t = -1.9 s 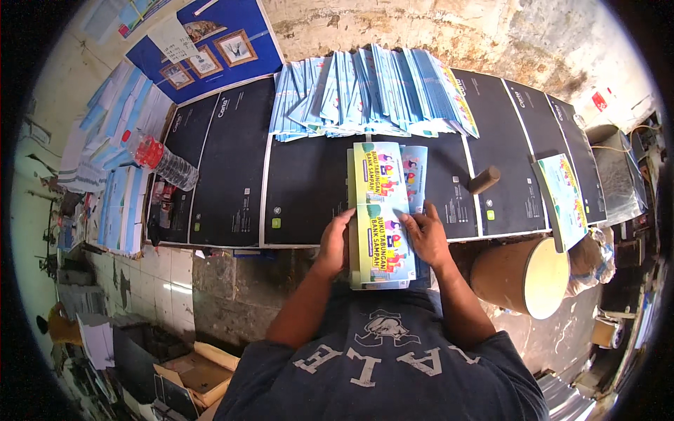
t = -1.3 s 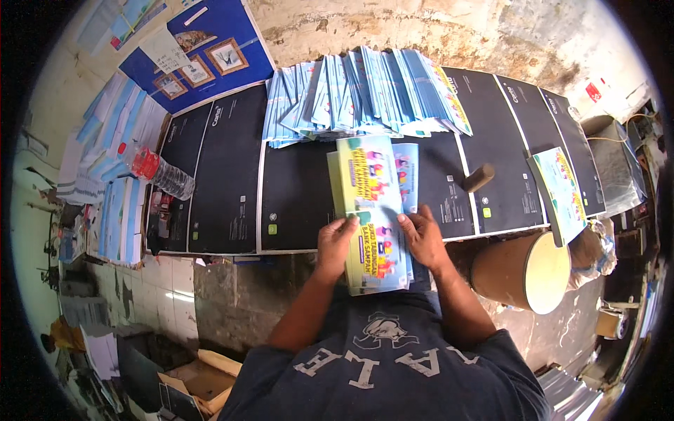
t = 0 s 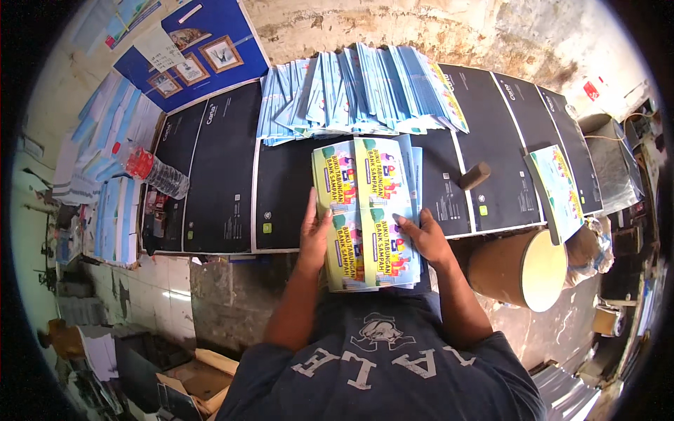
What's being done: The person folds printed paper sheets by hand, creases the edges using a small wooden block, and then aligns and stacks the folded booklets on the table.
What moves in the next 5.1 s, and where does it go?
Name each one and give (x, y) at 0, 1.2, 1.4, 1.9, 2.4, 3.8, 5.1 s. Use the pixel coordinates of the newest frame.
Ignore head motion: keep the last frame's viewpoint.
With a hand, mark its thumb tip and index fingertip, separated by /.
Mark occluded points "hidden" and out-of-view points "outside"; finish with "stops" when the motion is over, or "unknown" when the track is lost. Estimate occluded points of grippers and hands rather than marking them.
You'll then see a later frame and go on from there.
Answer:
left hand: (333, 212)/(321, 190) (315, 215)/(324, 211) (328, 216)/(326, 196) (333, 208)/(322, 184) (350, 210)/(338, 186) (344, 210)/(327, 181) (356, 207)/(364, 205)
right hand: (396, 219)/(398, 220) (392, 228)/(417, 202) (393, 228)/(396, 198) (396, 218)/(400, 209) (394, 220)/(396, 215) (387, 221)/(395, 205) (395, 215)/(395, 213)

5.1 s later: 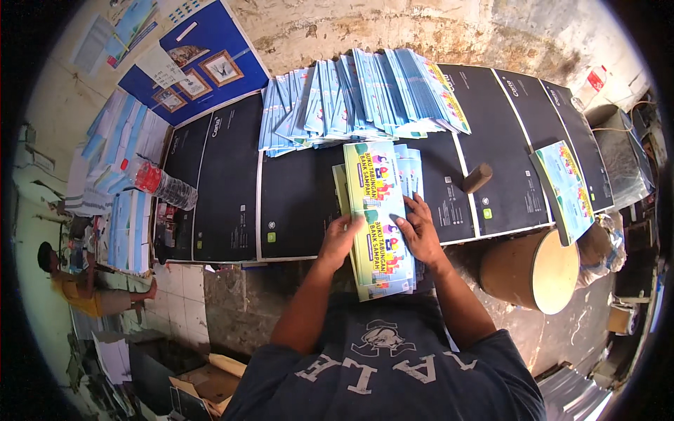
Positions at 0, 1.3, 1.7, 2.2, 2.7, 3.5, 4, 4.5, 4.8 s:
left hand: (358, 215)/(366, 213) (308, 222)/(315, 220) (322, 220)/(329, 217) (357, 218)/(361, 216) (361, 217)/(369, 215) (366, 219)/(370, 218) (341, 215)/(347, 215) (348, 219)/(332, 190) (347, 210)/(338, 187)

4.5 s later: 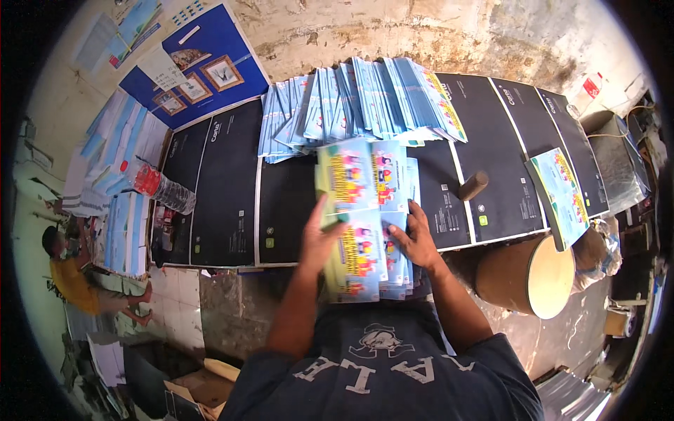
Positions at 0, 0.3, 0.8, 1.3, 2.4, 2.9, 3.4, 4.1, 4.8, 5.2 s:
left hand: (346, 225)/(330, 197) (345, 216)/(336, 194) (358, 223)/(362, 223) (357, 221)/(358, 219) (337, 215)/(325, 190) (361, 218)/(342, 192) (350, 211)/(334, 187) (338, 215)/(343, 215) (302, 208)/(292, 184) (359, 209)/(352, 196)

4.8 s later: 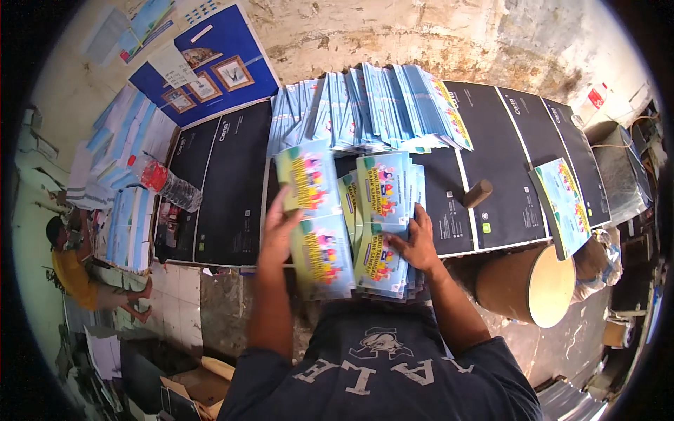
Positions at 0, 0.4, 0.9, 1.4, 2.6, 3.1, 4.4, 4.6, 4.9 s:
stack of colorful folded booklets: (371, 227) (383, 225) (375, 226) (372, 222) (361, 222) (366, 226) (362, 214) (363, 219) (364, 225)
left hand: (308, 211)/(298, 187) (363, 213)/(356, 201) (304, 212)/(305, 198) (342, 200)/(324, 181) (349, 220)/(340, 200) (357, 225)/(347, 208) (352, 233)/(344, 204) (357, 226)/(350, 191) (364, 237)/(352, 207)
right hand: (390, 236)/(399, 215) (384, 237)/(398, 218) (388, 239)/(398, 216) (387, 236)/(397, 217) (352, 191)/(372, 172) (360, 211)/(353, 190) (396, 231)/(386, 195) (393, 221)/(388, 188) (388, 239)/(388, 208)

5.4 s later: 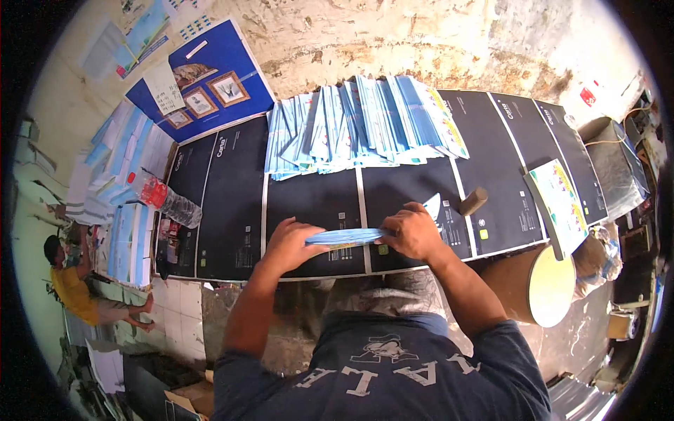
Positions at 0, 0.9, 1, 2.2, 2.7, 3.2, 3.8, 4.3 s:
stack of colorful folded booklets: (353, 236) (372, 225) (374, 225) (364, 225) (369, 237) (367, 226) (356, 239) (354, 240)
left hand: (328, 247)/(323, 235) (327, 275)/(305, 220) (329, 275)/(308, 219) (317, 245)/(305, 226) (328, 256)/(320, 239) (321, 239)/(316, 232) (321, 199)/(314, 196) (343, 208)/(331, 196)
right hand: (381, 239)/(386, 228) (383, 239)/(381, 211) (383, 238)/(381, 210) (410, 234)/(421, 210) (419, 240)/(422, 221) (418, 243)/(419, 225) (403, 302)/(405, 293) (320, 210)/(316, 175)

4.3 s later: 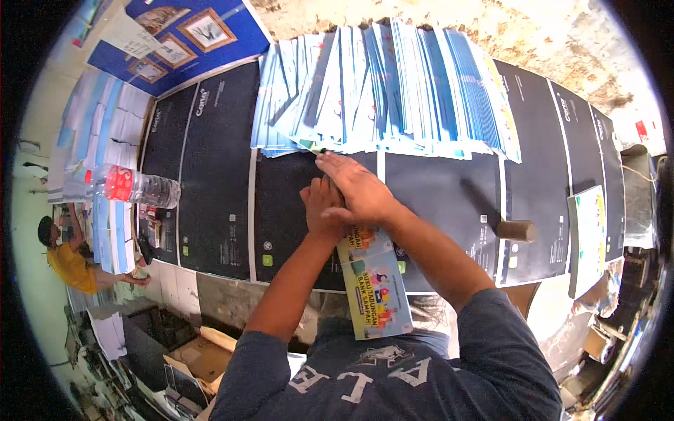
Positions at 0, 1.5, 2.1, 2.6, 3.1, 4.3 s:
stack of colorful folded booklets: (363, 247) (357, 234) (341, 251) (366, 255) (372, 255) (351, 254)
left hand: (352, 198)/(338, 182) (325, 168)/(316, 159) (260, 234)/(254, 222) (362, 265)/(358, 224) (350, 260)/(340, 241) (290, 263)/(282, 251)
right hand: (324, 210)/(321, 160) (351, 294)/(358, 248) (374, 275)/(379, 249) (389, 266)/(383, 238) (425, 268)/(434, 254) (422, 261)/(427, 251)

